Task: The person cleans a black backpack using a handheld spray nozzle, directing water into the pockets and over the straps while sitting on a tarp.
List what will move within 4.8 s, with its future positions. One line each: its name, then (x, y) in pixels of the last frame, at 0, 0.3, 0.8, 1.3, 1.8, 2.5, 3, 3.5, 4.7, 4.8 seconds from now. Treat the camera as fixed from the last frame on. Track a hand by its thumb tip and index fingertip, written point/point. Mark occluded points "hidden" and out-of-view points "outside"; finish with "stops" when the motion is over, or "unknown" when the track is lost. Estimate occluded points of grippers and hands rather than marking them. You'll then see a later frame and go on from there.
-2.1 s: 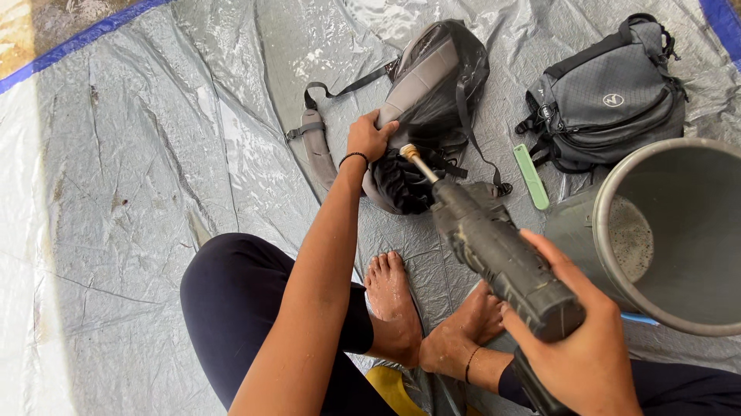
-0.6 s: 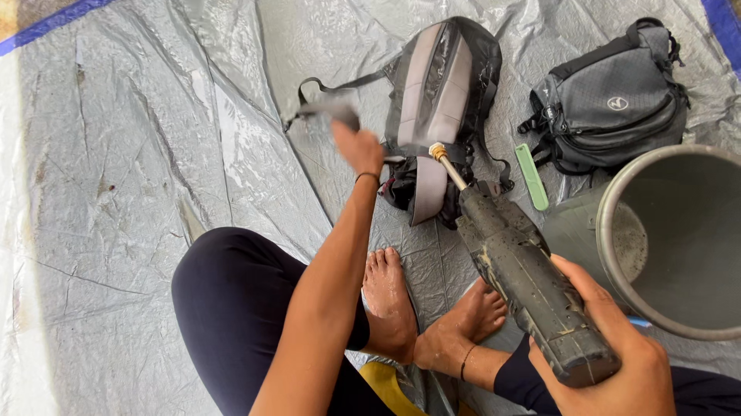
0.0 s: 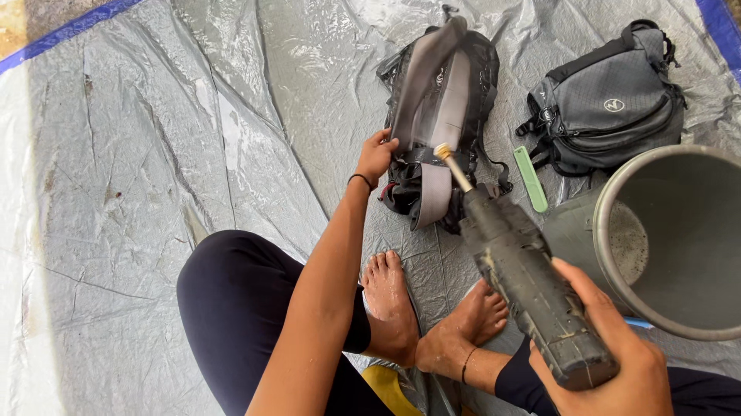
black backpack with grey straps: (442, 125) (441, 124) (441, 122) (438, 119) (439, 113) (437, 153) (435, 176) (432, 188) stops
cordless pressure spray gun: (533, 283) (499, 294) (469, 257) (447, 189) (442, 170) (463, 202) (503, 233) (559, 241) (537, 221) (544, 221)
left hand: (398, 141)/(400, 132) (391, 144)/(394, 131) (391, 147)/(390, 132) (386, 150)/(389, 125) (392, 155)/(390, 125) (418, 223)/(411, 224) (386, 145)/(384, 143) (409, 191)/(411, 197) stops
right hand: (540, 346)/(553, 263) (518, 356)/(518, 269) (487, 315)/(484, 233) (455, 238)/(464, 168) (447, 212)/(461, 152) (476, 248)/(477, 184) (519, 282)/(515, 203) (561, 285)/(577, 213) (545, 270)/(556, 200) (550, 271)/(562, 199)

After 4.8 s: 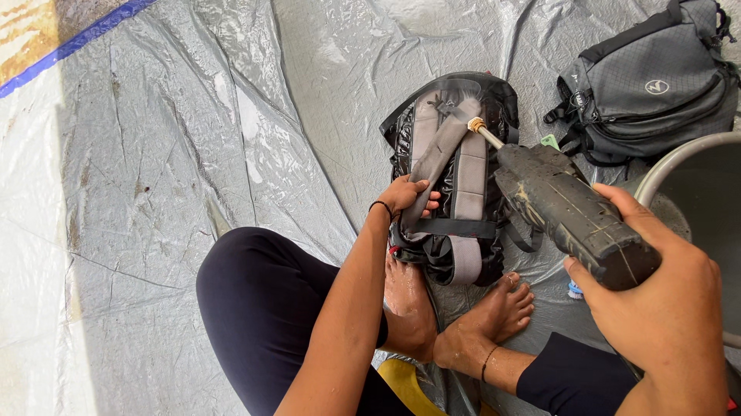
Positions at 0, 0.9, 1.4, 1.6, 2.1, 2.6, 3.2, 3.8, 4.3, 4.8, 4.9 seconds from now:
black backpack with grey straps: (454, 178) (454, 178) (453, 178) (453, 177) (455, 174) (455, 176) (456, 174) (452, 173) (481, 157) (507, 148) (495, 170)
cordless pressure spray gun: (570, 213) (555, 231) (562, 217) (559, 206) (579, 212) (608, 225) (584, 244) (614, 223) (665, 200) (684, 195) (653, 213)
left hand: (427, 182)/(425, 183) (428, 182)/(426, 184) (428, 182)/(426, 184) (428, 182)/(426, 184) (449, 125)/(451, 104) (444, 186)/(432, 179) (375, 169)/(349, 159) (456, 284)/(492, 228) (479, 172)/(491, 147) (429, 110)/(417, 83) (412, 120)/(390, 107)
right hand: (575, 267)/(591, 189) (570, 283)/(571, 208) (567, 268)/(580, 193) (559, 259)/(579, 187) (581, 264)/(597, 194) (601, 269)/(625, 205) (586, 288)/(600, 218) (604, 259)/(626, 207) (666, 258)/(683, 235) (676, 291)/(676, 269) (659, 289)/(680, 231)

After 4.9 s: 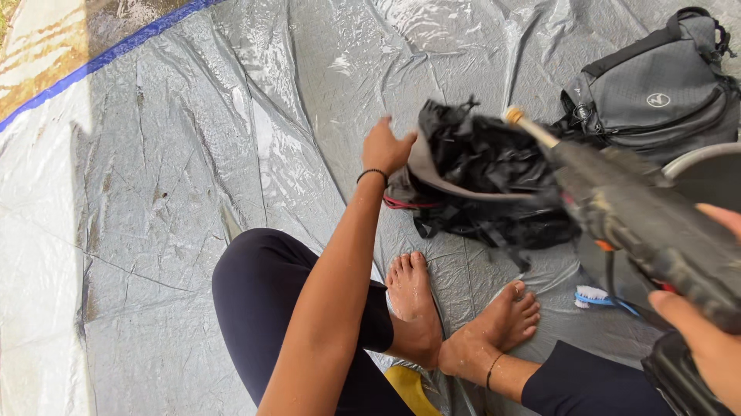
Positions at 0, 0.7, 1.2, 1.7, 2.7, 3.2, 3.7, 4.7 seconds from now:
black backpack with grey straps: (498, 179) (501, 166) (500, 168) stops
cordless pressure spray gun: (648, 220) (612, 259) (621, 255) (603, 281) (568, 275) (516, 255) (471, 219) (458, 213)
left hand: (417, 131)/(397, 119) (419, 166)/(408, 152) (432, 163)/(416, 156) (395, 157)/(405, 151) (382, 188)/(379, 187) (443, 196)/(430, 170) (437, 206)/(431, 176) (393, 142)/(387, 147)
right hand: (656, 293)/(676, 237) (619, 314)/(632, 233) (621, 305)/(642, 232) (611, 336)/(624, 249) (590, 334)/(587, 242) (544, 306)/(530, 232) (480, 256)/(487, 202) (465, 257)/(477, 204)

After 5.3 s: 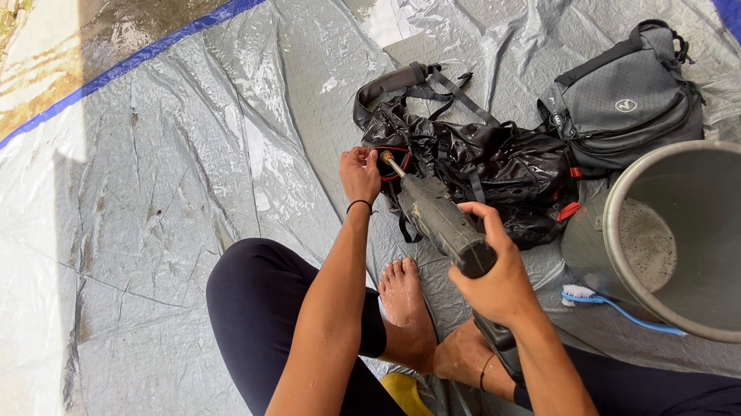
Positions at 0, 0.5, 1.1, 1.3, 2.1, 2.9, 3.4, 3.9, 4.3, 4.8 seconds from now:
cordless pressure spray gun: (443, 223) (451, 233) (443, 228) (432, 231) (435, 234) (441, 240) (455, 234) (470, 242) (461, 241) (445, 248)
left hand: (375, 152)/(371, 157) (365, 160)/(363, 167) (364, 158)/(364, 164) (363, 156)/(364, 162) (365, 156)/(363, 162) (373, 163)/(372, 168) (368, 159)/(366, 167) (370, 160)/(365, 166) (370, 159)/(364, 165) (381, 165)/(376, 174)
right hand: (458, 269)/(460, 210) (470, 275)/(461, 216) (455, 270)/(452, 207) (441, 275)/(441, 212) (449, 280)/(445, 216) (457, 284)/(449, 219) (474, 284)/(465, 213) (498, 294)/(476, 217) (483, 295)/(468, 218) (469, 290)/(450, 225)

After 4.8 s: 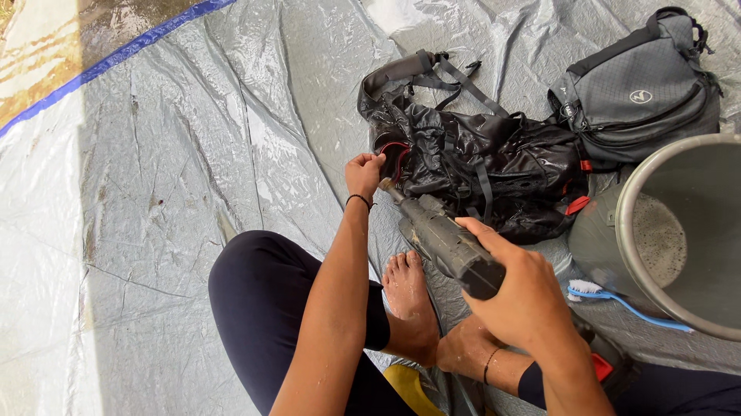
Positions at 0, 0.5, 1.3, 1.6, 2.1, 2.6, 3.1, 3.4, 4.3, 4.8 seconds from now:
black backpack with grey straps: (483, 164) (483, 162) (482, 163) (485, 161) (484, 162) (488, 160) (498, 166) (490, 163) (490, 162) (483, 163)
cordless pressure spray gun: (449, 243) (458, 230) (444, 220) (443, 209) (451, 205) (466, 208) (469, 206) (469, 204) (461, 219) (508, 232)
left hand: (383, 156)/(377, 165) (382, 154)/(378, 164) (380, 149)/(380, 155) (388, 142)/(386, 150) (415, 143)/(413, 138) (432, 151)/(437, 145) (445, 153)/(454, 145) (418, 142)/(423, 132) (392, 133)/(399, 130) (374, 167)/(375, 158)
right hand: (472, 286)/(454, 219) (479, 278)/(467, 206) (456, 262)/(457, 201) (442, 245)/(461, 198) (446, 248)/(469, 194) (462, 246)/(462, 239) (453, 238)/(454, 234) (473, 237)/(473, 207) (462, 258)/(470, 191) (515, 279)/(516, 207)

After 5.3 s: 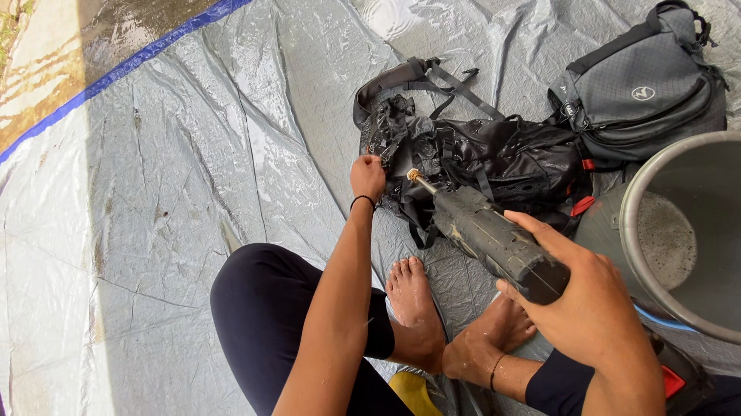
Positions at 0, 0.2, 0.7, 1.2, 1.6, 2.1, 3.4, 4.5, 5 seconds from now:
cordless pressure spray gun: (497, 240) (496, 242) (495, 251) (483, 250) (500, 236) (510, 244) (551, 272) (487, 275) (478, 257)
left hand: (380, 161)/(383, 166) (410, 184)/(396, 166) (348, 170)/(348, 174) (369, 162)/(370, 169) (345, 165)/(359, 172) (346, 179)/(331, 183) (374, 150)/(386, 153) (371, 124)/(378, 117) (366, 128)/(375, 122)
right hand: (506, 292)/(505, 216) (505, 291)/(505, 216) (507, 298)/(499, 220) (496, 299)/(490, 220) (507, 288)/(513, 209) (520, 291)/(520, 213) (563, 328)/(560, 240) (504, 358)/(506, 240) (503, 307)/(491, 227)

